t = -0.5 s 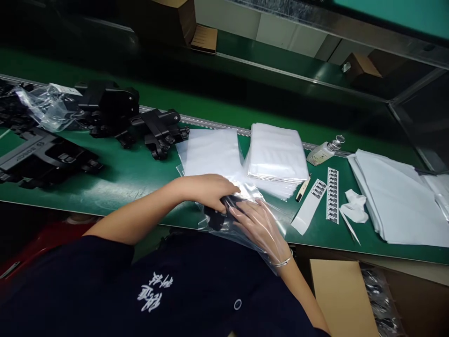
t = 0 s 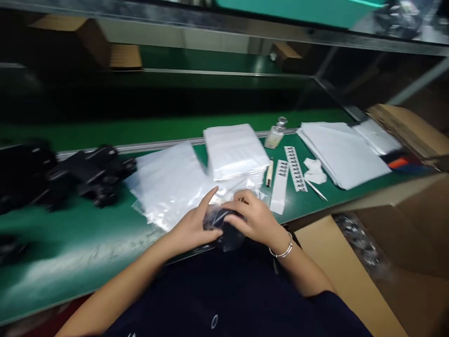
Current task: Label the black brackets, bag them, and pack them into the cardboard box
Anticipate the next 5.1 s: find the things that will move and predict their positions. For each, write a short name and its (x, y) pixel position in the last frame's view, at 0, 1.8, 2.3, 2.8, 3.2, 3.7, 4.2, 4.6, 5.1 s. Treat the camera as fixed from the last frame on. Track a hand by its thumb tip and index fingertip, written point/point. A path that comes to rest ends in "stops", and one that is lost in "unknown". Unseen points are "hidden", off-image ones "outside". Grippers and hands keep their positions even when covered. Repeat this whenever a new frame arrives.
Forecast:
black bracket: outside outside outside (129, 198) (212, 210) (225, 211) (223, 206) (206, 212) (204, 223)
left hand: (217, 230)/(217, 190) (170, 205)/(174, 193) outside (146, 201)/(158, 190) (193, 212)/(208, 200) (215, 215)/(210, 199) (207, 222)/(214, 209) (195, 220)/(196, 200) (196, 244)/(189, 212)

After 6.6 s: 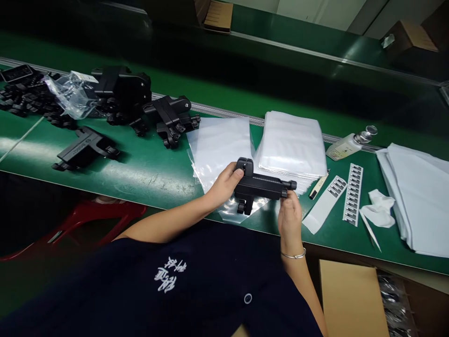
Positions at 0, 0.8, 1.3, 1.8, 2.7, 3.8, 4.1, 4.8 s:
black bracket: (260, 186) (253, 185) (253, 186) (261, 193) (279, 206) (246, 194) (239, 188) (245, 185)
left hand: (244, 170)/(246, 170) (235, 167)/(239, 167) (235, 170)/(239, 166) unknown
right hand: (285, 196)/(279, 197) (279, 188)/(272, 187) (278, 190)/(273, 187) (256, 221)/(253, 205) (295, 218)/(294, 197) (273, 206)/(278, 189) (347, 200)/(346, 202) (338, 200)/(333, 192)

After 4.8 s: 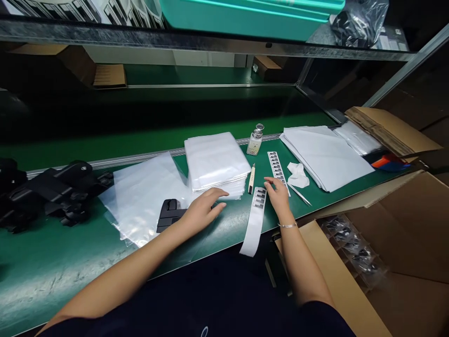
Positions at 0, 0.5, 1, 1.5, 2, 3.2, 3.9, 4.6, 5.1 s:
black bracket: (173, 215) (173, 215) (173, 215) (173, 215) (181, 216) (183, 224) stops
partly used label strip: (254, 221) (255, 227) (255, 224) (254, 215) (266, 193) stops
small barcode label: hidden hidden (262, 211) (268, 185) (275, 166) (188, 225) stops
left hand: (224, 202)/(229, 197) (251, 231)/(260, 221) (259, 212)/(262, 209) (255, 216)/(262, 204) (173, 206)/(180, 194) (177, 222)/(185, 210) (179, 236)/(186, 221) (183, 238)/(186, 217) (184, 238)/(186, 217)
right hand: (266, 183)/(262, 179) (264, 231)/(268, 243) (268, 214)/(265, 216) (266, 205)/(272, 191) (267, 173)/(272, 167) (192, 217)/(195, 224) stops

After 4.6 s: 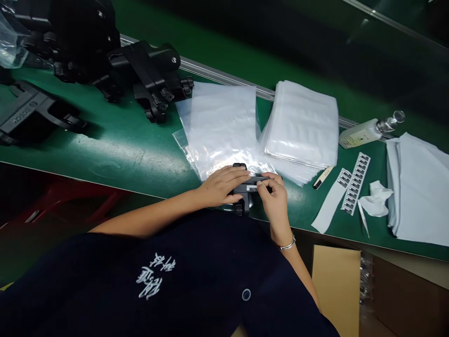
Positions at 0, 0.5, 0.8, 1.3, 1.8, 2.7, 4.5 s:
black bracket: (248, 185) (248, 185) (248, 184) (253, 186) (254, 186) (324, 203) (297, 221)
left hand: (241, 195)/(252, 178) (241, 195)/(252, 178) (239, 195)/(249, 190) (240, 201)/(252, 195) (234, 198)/(245, 184) (259, 212)/(269, 194) (239, 173)/(230, 176)
right hand: (259, 182)/(259, 190) (259, 182)/(259, 191) (264, 182)/(261, 189) (266, 194)/(267, 176) (262, 197)/(265, 175) (332, 218)/(330, 199) (302, 218)/(288, 200)

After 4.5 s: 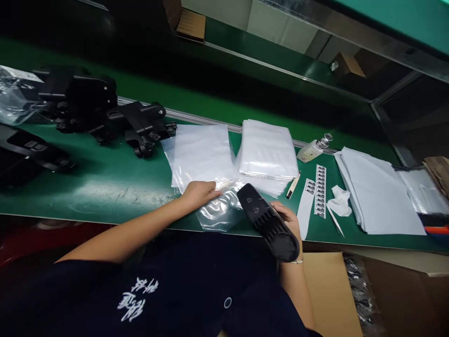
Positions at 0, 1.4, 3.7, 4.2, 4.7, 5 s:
black bracket: (268, 223) (220, 197) hidden hidden hidden hidden
clear plastic bag: (217, 202) (230, 203) hidden hidden hidden hidden
black bracket: (32, 154) (32, 154) (32, 154) outside (172, 175) (227, 199)
clear plastic bag: hidden hidden (242, 206) (229, 207) stops
left hand: (219, 192)/(211, 197) (276, 237)/(288, 238) (227, 197)/(233, 188) outside (191, 180)/(191, 164) (211, 197)/(227, 189)
right hand: (273, 220)/(261, 208) (234, 214)/(230, 199) unknown

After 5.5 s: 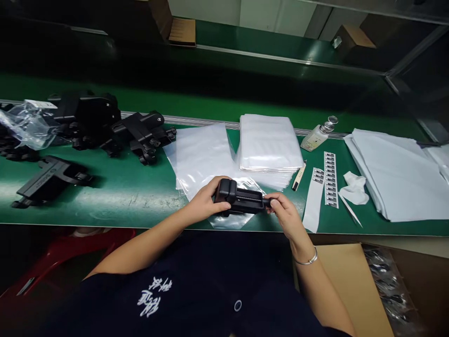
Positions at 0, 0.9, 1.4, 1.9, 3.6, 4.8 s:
black bracket: (240, 198) (235, 214) (226, 197) (218, 187) (252, 211) (217, 198)
left hand: (233, 203)/(230, 181) (226, 196)/(230, 185) (215, 189)/(215, 176) (210, 181)/(213, 171) (246, 175)/(253, 178) (224, 173)/(234, 181)
right hand: (271, 199)/(263, 199) (269, 219)/(264, 210) (262, 196)/(256, 195) (253, 186)/(253, 195) (271, 199)/(253, 194) (227, 214)/(236, 193)

